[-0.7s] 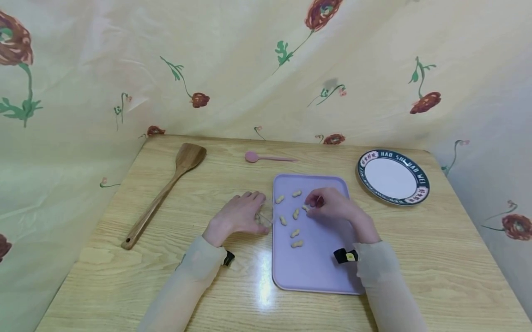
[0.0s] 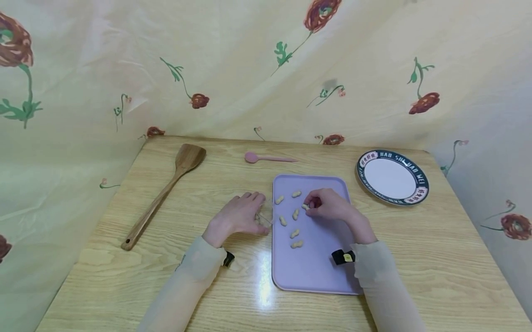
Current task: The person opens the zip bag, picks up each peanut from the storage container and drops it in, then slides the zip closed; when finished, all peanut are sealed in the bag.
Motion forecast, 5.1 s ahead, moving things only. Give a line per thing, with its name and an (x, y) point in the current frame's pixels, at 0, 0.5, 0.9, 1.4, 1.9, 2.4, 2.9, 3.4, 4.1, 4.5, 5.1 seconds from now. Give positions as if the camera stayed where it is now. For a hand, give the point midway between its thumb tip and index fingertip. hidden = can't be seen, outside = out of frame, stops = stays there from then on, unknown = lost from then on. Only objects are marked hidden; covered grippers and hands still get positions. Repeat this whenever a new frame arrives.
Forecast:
peanut in shell: (305, 207) (306, 198) (294, 196) (275, 210) (269, 216) stops
right hand: (315, 210) (315, 202) (302, 200) (284, 211) (278, 218) (279, 218) (281, 217) (294, 200) (307, 194) stops

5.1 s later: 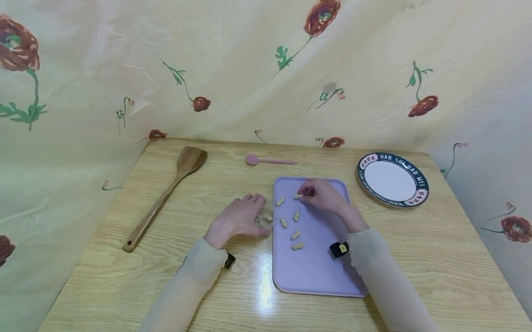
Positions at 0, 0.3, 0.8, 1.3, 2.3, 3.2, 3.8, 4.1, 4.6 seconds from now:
peanut in shell: (298, 196) (298, 195) (284, 201) (274, 210) (271, 213) hidden hidden hidden hidden
right hand: (308, 198) (307, 198) (295, 203) (285, 212) (287, 210) (309, 205) (305, 217) stops

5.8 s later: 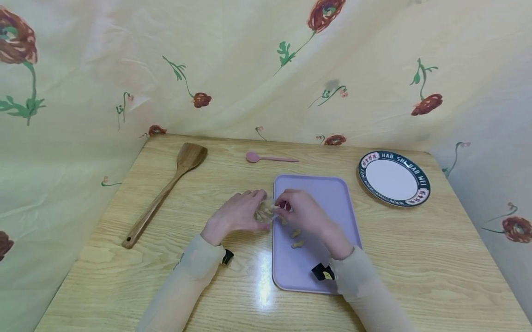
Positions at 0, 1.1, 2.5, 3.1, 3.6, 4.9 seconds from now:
peanut in shell: hidden hidden (281, 200) (281, 200) (282, 199) (269, 207)
right hand: (283, 210) (283, 210) (291, 200) (290, 201) (293, 200) (278, 209)

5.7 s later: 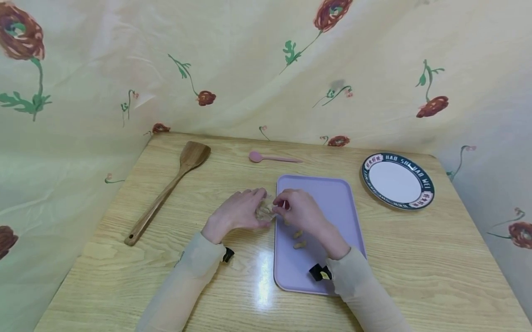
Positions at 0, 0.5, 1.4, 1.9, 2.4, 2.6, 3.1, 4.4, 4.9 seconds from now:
peanut in shell: (298, 234) (298, 234) (298, 234) (298, 234) (297, 234) (297, 234) (298, 233) (273, 205) (271, 207)
right hand: (282, 209) (284, 206) (304, 218) (307, 234) (307, 234) (307, 234) (308, 233) (283, 206) (280, 207)

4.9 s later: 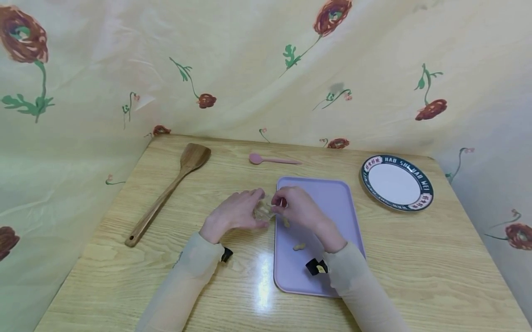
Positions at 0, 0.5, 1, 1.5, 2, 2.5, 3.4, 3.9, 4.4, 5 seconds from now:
peanut in shell: (299, 246) (299, 246) (299, 246) (299, 246) (299, 246) (298, 246) (297, 240) (287, 218) (274, 204) (269, 207)
right hand: (280, 209) (281, 209) (285, 210) (297, 216) (305, 234) (307, 249) (306, 243) (300, 221) (284, 207) (278, 207)

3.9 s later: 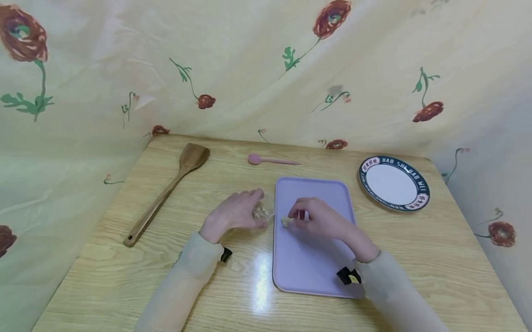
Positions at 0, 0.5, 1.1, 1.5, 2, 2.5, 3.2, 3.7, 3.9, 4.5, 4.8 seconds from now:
peanut in shell: (287, 219) (273, 205) (268, 208) hidden hidden hidden hidden hidden hidden hidden hidden
peanut in shell: (284, 224) (284, 224) (284, 224) (284, 224) (284, 224) (284, 224) (285, 222) (285, 222) (287, 221) (286, 202) (277, 202)
right hand: (300, 222) (284, 208) (278, 208) (280, 208) (288, 205) (293, 214) (291, 224) (293, 225) (295, 223) (295, 205) (287, 203)

